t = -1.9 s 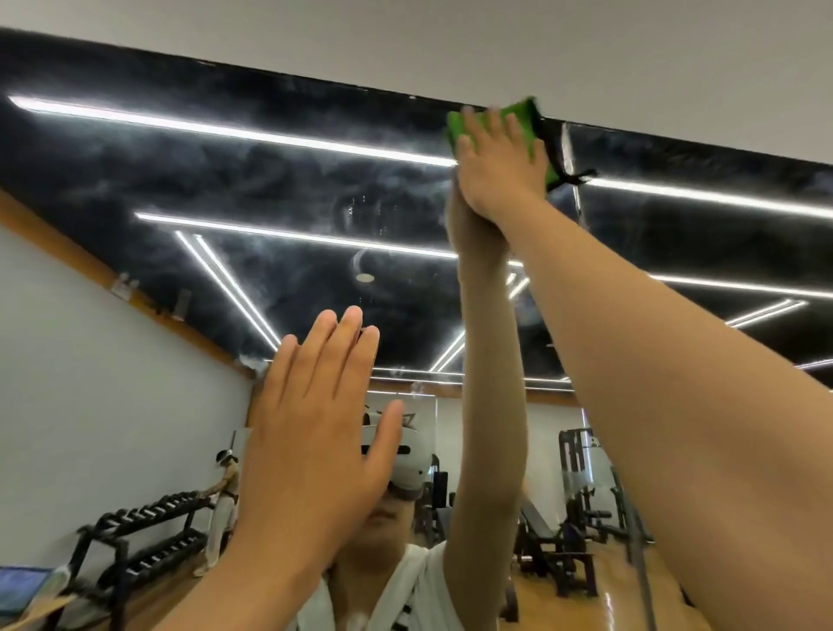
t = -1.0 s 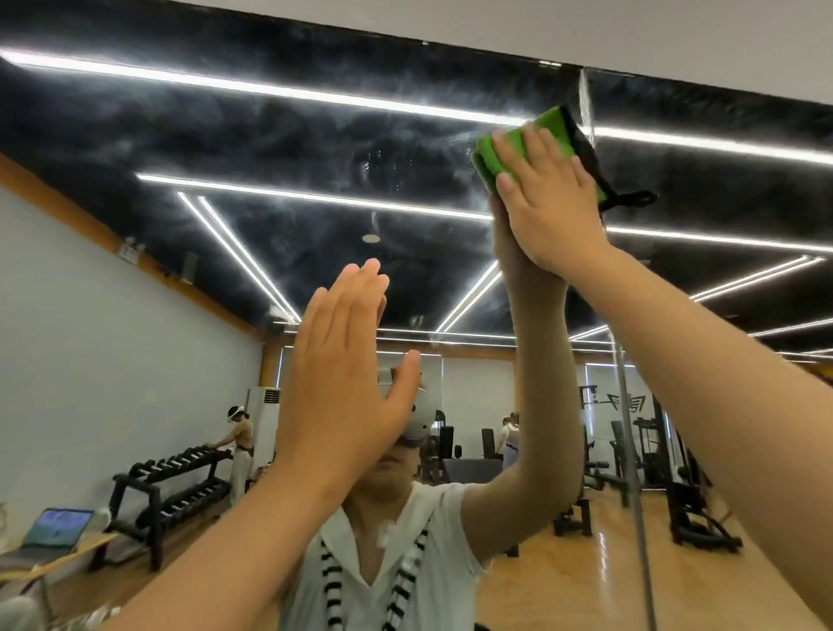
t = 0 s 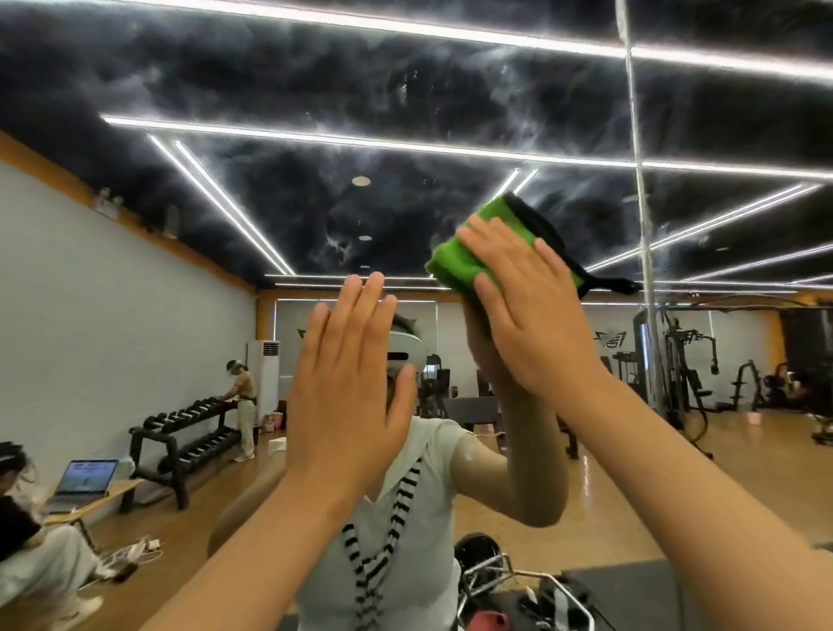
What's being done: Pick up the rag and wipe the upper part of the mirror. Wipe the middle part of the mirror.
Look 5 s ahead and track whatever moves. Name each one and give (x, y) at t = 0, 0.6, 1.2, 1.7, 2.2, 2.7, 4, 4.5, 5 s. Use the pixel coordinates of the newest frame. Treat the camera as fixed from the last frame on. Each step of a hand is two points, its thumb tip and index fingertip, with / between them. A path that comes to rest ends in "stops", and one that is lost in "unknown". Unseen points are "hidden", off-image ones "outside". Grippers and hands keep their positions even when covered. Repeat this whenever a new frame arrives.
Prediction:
green rag with black trim: (505, 256) (513, 318) (513, 316) (512, 317) (460, 314) (439, 279) (461, 339) (405, 267) (314, 259)
left hand: (408, 357)/(381, 287) (426, 362)/(412, 289) (519, 354)/(499, 288) (561, 343)/(525, 274) (506, 350)/(477, 266) (455, 301)/(450, 238) (467, 374)/(480, 309) (422, 288)/(402, 236) (333, 291)/(323, 226)
right hand: (481, 273)/(462, 226) (478, 345)/(479, 288) (536, 375)/(520, 318) (538, 424)/(564, 357) (532, 426)/(543, 364) (531, 427)/(541, 364) (532, 430)/(542, 369) stops

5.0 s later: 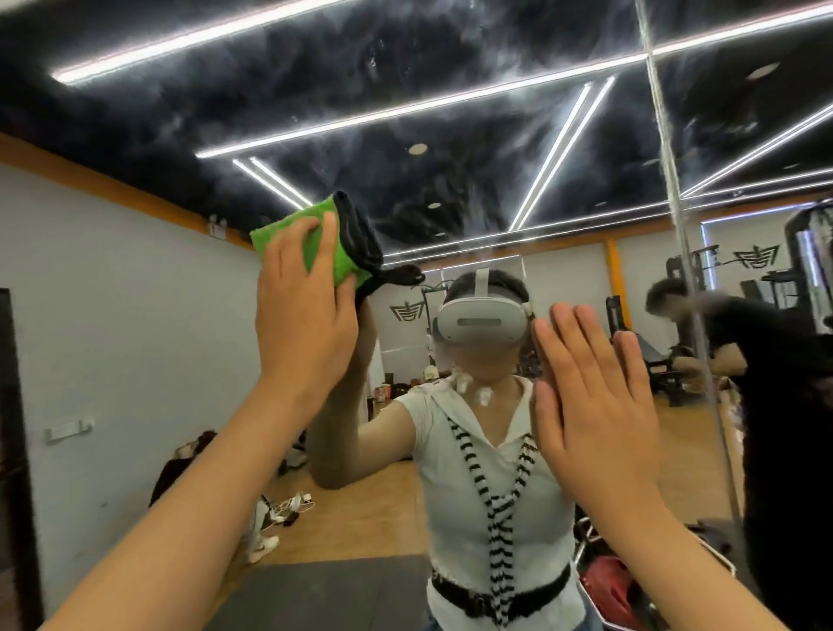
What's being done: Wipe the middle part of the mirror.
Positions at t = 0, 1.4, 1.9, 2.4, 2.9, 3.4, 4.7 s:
green rag with black trim: (320, 247) (605, 203) (617, 331) (568, 295) (513, 270) (505, 296) (515, 319)
left hand: (342, 271)/(323, 216) (658, 246)/(647, 167) (655, 395)/(674, 314) (590, 340)/(601, 269) (534, 313)/(538, 245) (532, 336)/(527, 268) (535, 374)/(539, 302)
right hand: (546, 376)/(554, 313) (676, 337)/(676, 275) (692, 337)/(699, 267) (671, 334)/(655, 288) (594, 343)/(608, 277) (598, 352)/(600, 287) (594, 355)/(586, 296)

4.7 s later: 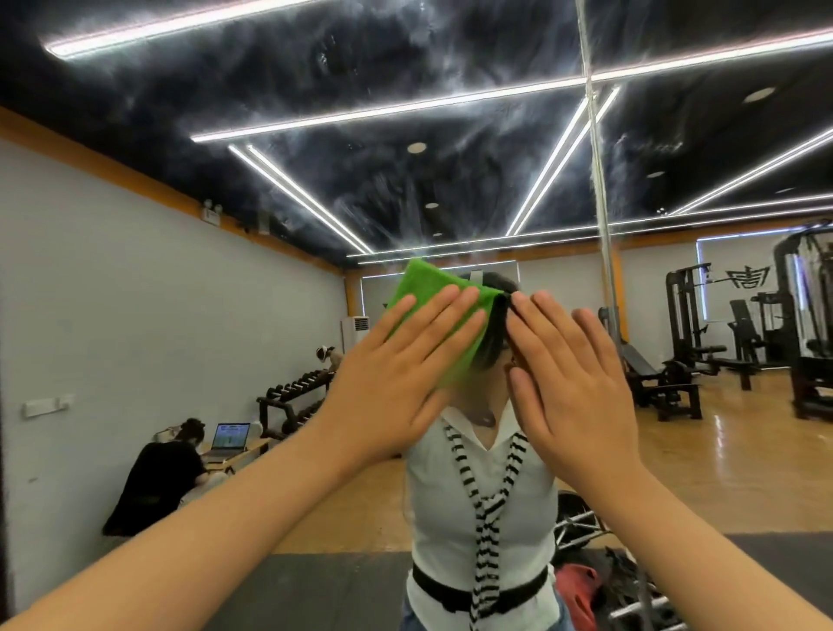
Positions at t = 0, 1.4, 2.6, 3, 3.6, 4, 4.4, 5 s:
green rag with black trim: (445, 320) (405, 360) (295, 319) (250, 317) (316, 359) (314, 412) (334, 410) (361, 437)
left hand: (459, 375)/(469, 305) (430, 409)/(423, 331) (332, 355)/(306, 284) (286, 354)/(261, 282) (341, 408)/(330, 333) (339, 446)/(340, 375) (286, 475)/(275, 406) (294, 472)/(269, 405)
right hand: (515, 360)/(513, 302) (467, 330)/(469, 274) (458, 328)/(460, 286) (405, 326)/(406, 282) (432, 340)/(421, 293) (303, 448)/(293, 391) (290, 426)/(311, 367) (351, 432)/(357, 396)

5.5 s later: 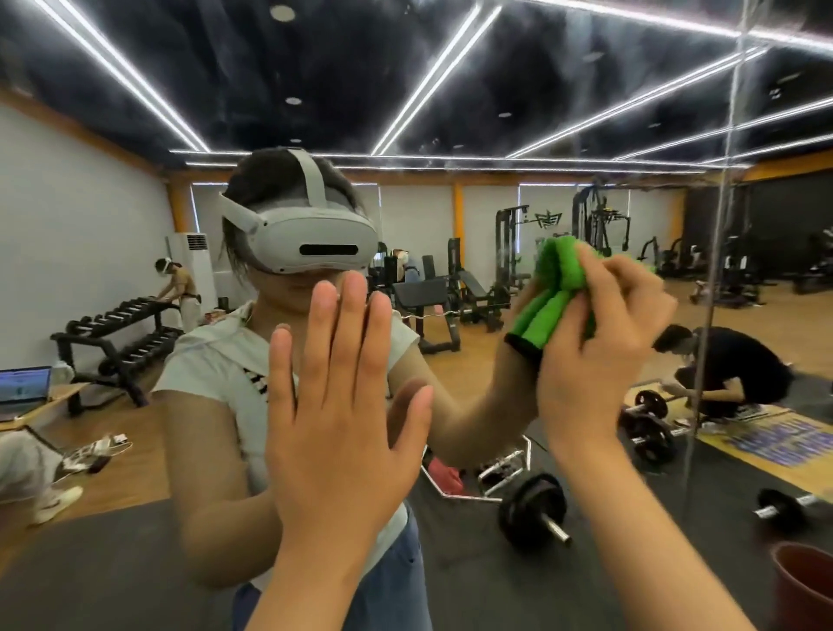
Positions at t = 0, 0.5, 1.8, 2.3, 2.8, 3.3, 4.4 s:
green rag with black trim: (560, 299) (555, 322) (557, 316) (556, 306) (572, 337) (595, 300) (526, 310)
left hand: (413, 372)/(366, 284) (411, 377)/(366, 284) (418, 395)/(374, 298) (415, 394)/(372, 299) (413, 394)/(370, 299) (416, 392)/(372, 295) (342, 385)/(302, 298)
right hand: (578, 294)/(576, 251) (560, 307)/(540, 272) (561, 284)/(561, 268) (567, 275)/(568, 263) (544, 296)/(557, 283) (596, 244)/(602, 244) (512, 250)/(516, 258)

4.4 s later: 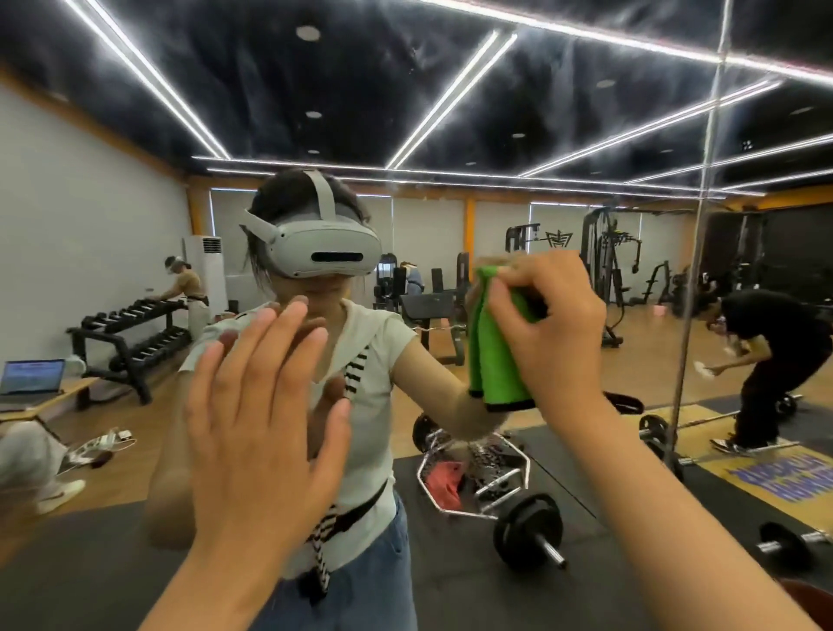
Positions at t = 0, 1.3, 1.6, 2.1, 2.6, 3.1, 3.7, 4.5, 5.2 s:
green rag with black trim: (508, 332) (536, 228) (485, 237) (424, 228) (401, 238) (372, 228) (187, 291) (293, 219) (154, 206)
left hand: (338, 391)/(307, 313) (248, 378)/(211, 282) (248, 376)/(214, 286) (248, 377)/(208, 286) (246, 375)/(209, 290) (240, 376)/(212, 291) (48, 357)/outside (49, 359)/outside (48, 357)/outside
right hand: (497, 278)/(500, 285) (478, 223)/(541, 158) (442, 237)/(464, 167) (382, 218)/(392, 159) (357, 246)/(353, 179) (329, 225)/(335, 160) (144, 329)/(120, 247) (232, 230)/(265, 133) (90, 205)/(109, 116)

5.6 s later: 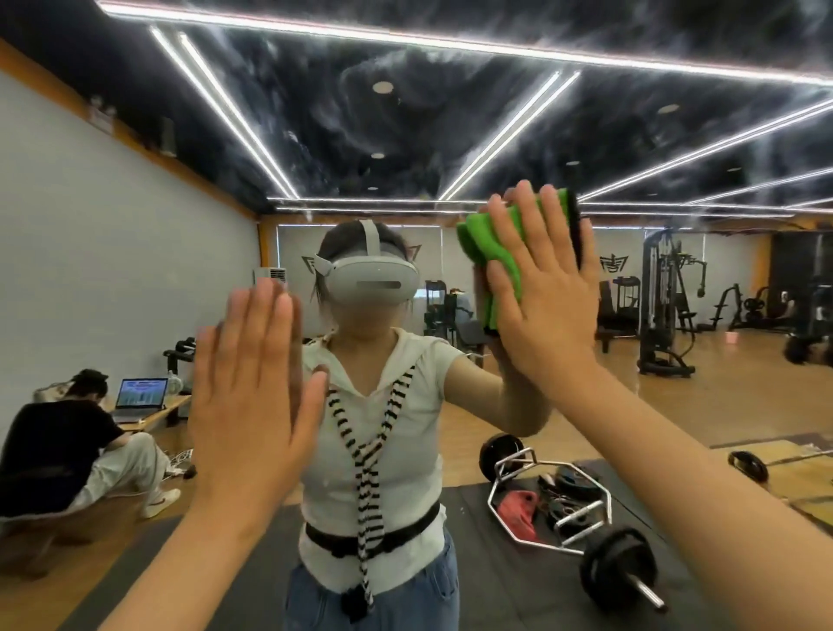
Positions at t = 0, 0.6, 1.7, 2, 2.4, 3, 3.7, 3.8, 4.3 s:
green rag with black trim: (523, 256) (366, 275) (317, 291) (245, 275) (357, 277) (244, 336) (247, 282) (158, 273) (97, 287)
left hand: (319, 361)/(268, 284) (275, 352)/(220, 278) (181, 365)/(138, 287) (191, 373)/(149, 294) (192, 375)/(154, 297) (185, 371)/(152, 297) outside outside outside
right hand: (499, 250)/(503, 192) (327, 302)/(327, 240) (287, 310)/(274, 247) (206, 301)/(216, 231) (318, 260)/(354, 197) (208, 368)/(203, 301) (209, 285)/(231, 222) (105, 276)/(133, 204) (39, 268)/(100, 203)

